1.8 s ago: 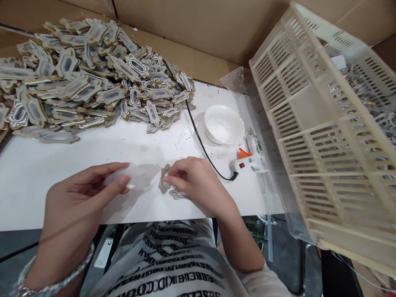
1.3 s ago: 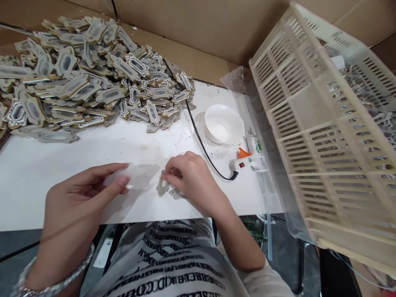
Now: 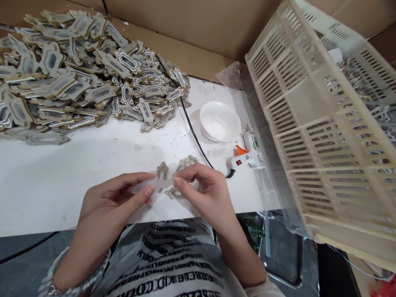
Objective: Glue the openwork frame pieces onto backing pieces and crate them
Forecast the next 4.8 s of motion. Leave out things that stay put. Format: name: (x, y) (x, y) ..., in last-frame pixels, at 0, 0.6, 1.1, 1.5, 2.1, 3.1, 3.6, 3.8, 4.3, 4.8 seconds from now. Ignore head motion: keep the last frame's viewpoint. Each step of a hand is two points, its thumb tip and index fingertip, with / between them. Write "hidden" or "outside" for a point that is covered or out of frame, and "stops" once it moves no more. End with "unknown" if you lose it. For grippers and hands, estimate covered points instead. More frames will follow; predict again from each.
stack of translucent backing pieces: (144, 186) (141, 182) (141, 181) (142, 182) (153, 189) (141, 187) (157, 192) (160, 195) (151, 193) (149, 191)
openwork metal frame piece: (181, 166) (181, 166) (181, 166) (181, 166) (181, 166) (176, 172) stops
left hand: (152, 187)/(150, 177) (146, 184)/(140, 173) (147, 182)/(140, 172) (147, 182)/(140, 172) (159, 191)/(160, 182) (146, 184)/(147, 175) (166, 192)/(167, 187) (168, 194)/(169, 189) (160, 190)/(163, 186) (157, 188)/(159, 184)
right hand: (174, 179)/(175, 186) (189, 192)/(187, 198) (191, 189)/(188, 193) (185, 189)/(180, 179) (169, 186)/(172, 190) (181, 164)/(181, 160) (170, 188)/(173, 188) (176, 190)/(179, 196) (204, 164)/(199, 169) (203, 166)/(198, 166)

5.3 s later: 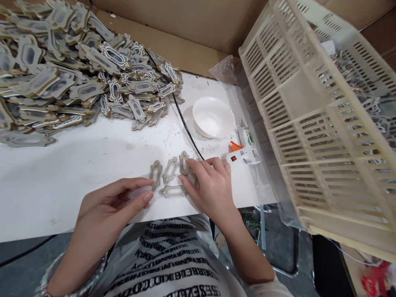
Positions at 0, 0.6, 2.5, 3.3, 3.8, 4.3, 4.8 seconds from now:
stack of translucent backing pieces: (140, 192) (140, 193) (115, 169) (122, 165) hidden hidden hidden
left hand: (147, 189)/(150, 185) (149, 190)/(151, 186) (112, 166)/(108, 160) (119, 173)/(120, 157) (125, 186)/(126, 154) (138, 153)/(128, 124) (230, 167)/(230, 153)
right hand: (182, 172)/(185, 163) (186, 177)/(183, 168) (215, 184)/(208, 186) (206, 187)/(198, 186) (206, 189)/(198, 186) (216, 188)/(209, 188) (243, 191)/(241, 187)

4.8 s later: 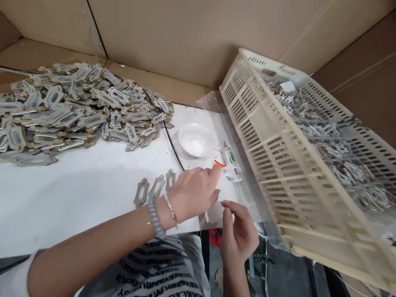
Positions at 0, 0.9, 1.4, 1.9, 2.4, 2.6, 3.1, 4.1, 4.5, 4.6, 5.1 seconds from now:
white hot glue gun: (228, 167) (278, 158) (301, 134) hidden (308, 106) (273, 116) (228, 128) (209, 138) (217, 134) (212, 137) (187, 153)
openwork metal frame piece: (142, 192) (142, 192) (142, 192) (142, 192) (142, 192) (142, 193) (160, 155) (173, 153) (164, 139) (153, 129) (143, 126)
left hand: (214, 185)/(213, 172) (252, 179)/(243, 176) (200, 187)/(210, 159) (134, 203)/(139, 174) (139, 199)/(145, 177) (139, 197)/(146, 182) (164, 167)/(159, 149) (176, 159)/(177, 170) (165, 147)/(161, 149) (156, 138)/(150, 139) (148, 130)/(145, 131)
right hand: (225, 208)/(221, 204) (239, 194)/(235, 177) (263, 144)/(244, 154) (394, 75)/(361, 86) (247, 115)/(243, 114) (227, 127)/(225, 128) (198, 140)/(196, 136) (183, 156)/(185, 145) (190, 148)/(191, 142) (188, 151)/(190, 148) (183, 159)/(187, 165)

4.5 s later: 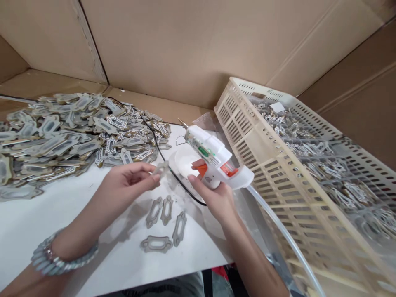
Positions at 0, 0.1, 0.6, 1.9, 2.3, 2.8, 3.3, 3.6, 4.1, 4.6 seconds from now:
white hot glue gun: (215, 162) (209, 164) (185, 181) (187, 184) (188, 183) (194, 176) (193, 185) (185, 191) stops
openwork metal frame piece: (160, 170) (149, 161) (139, 159) (137, 161) (137, 162) (153, 165) (132, 153) stops
left hand: (161, 177)/(157, 177) (152, 167)/(147, 166) (144, 160)/(141, 159) (141, 162)/(137, 163) (142, 162)/(137, 163) (155, 173)/(149, 173) (137, 158)/(133, 156) (135, 156)/(133, 159) stops
right hand: (187, 177)/(188, 169) (186, 180)/(188, 176) (180, 187)/(184, 195) (183, 186)/(182, 195) (182, 186)/(185, 195) (186, 182)/(196, 192) (189, 188)/(194, 198) (186, 193)/(186, 201) (184, 195)/(189, 203) (189, 195)/(193, 202)

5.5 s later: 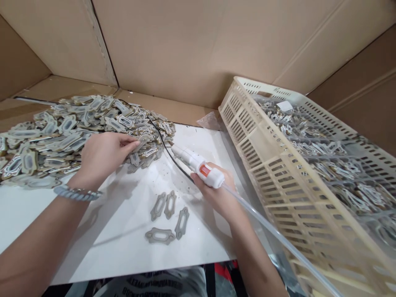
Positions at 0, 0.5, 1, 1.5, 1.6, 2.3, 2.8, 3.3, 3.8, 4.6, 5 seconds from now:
white hot glue gun: (199, 167) (206, 161) (207, 161) (207, 162) (209, 162) (189, 176) (188, 177) (188, 178) (190, 175) (200, 167) (203, 168)
openwork metal frame piece: (158, 206) (158, 206) (157, 204) (155, 194) (154, 188) (140, 154) (143, 154) (142, 153) (143, 153) (170, 183) (170, 188)
openwork metal frame piece: (170, 205) (170, 205) (167, 199) (167, 192) (169, 186) stops
left hand: (139, 142)/(135, 145) (154, 178)/(158, 174) (151, 211)/(160, 200) (147, 196)/(151, 194) (150, 189)/(150, 187) (145, 156)/(143, 150) (148, 160)/(143, 161) (145, 160)/(143, 165) (144, 161)/(143, 163) (172, 189)/(152, 182) (171, 176)/(174, 186)
right hand: (194, 173)/(203, 182) (198, 169)/(206, 178) (198, 169)/(203, 176) (198, 170)/(204, 178) (198, 170)/(204, 178) (189, 182)/(197, 193) (189, 182)/(197, 193) (190, 183)/(190, 192) (192, 182)/(199, 192) (173, 189)/(176, 181) (174, 192)/(176, 188)

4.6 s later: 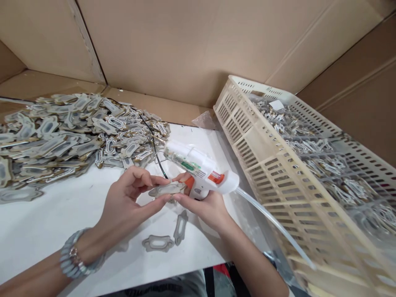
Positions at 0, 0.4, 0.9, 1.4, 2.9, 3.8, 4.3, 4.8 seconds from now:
white hot glue gun: (199, 170) (203, 172) (212, 164) (189, 177) (188, 175) (188, 175) (197, 168) (199, 168)
openwork metal frame piece: (168, 190) (169, 196) (161, 196) (126, 153) (127, 155) (127, 155) (128, 152) (128, 156)
left hand: (170, 196)/(148, 189) (168, 182)/(172, 191) (161, 191)/(170, 182) (142, 161)/(133, 144) (137, 166)/(129, 147) (138, 165)/(130, 146) (137, 158)/(129, 145) (137, 155)/(130, 142)
right hand: (171, 195)/(174, 186) (173, 200)/(174, 194) (184, 185)/(185, 180) (175, 195)/(178, 199) (177, 190)/(185, 197) (176, 190)/(186, 198) (183, 180)/(189, 190) (184, 180)/(189, 191)

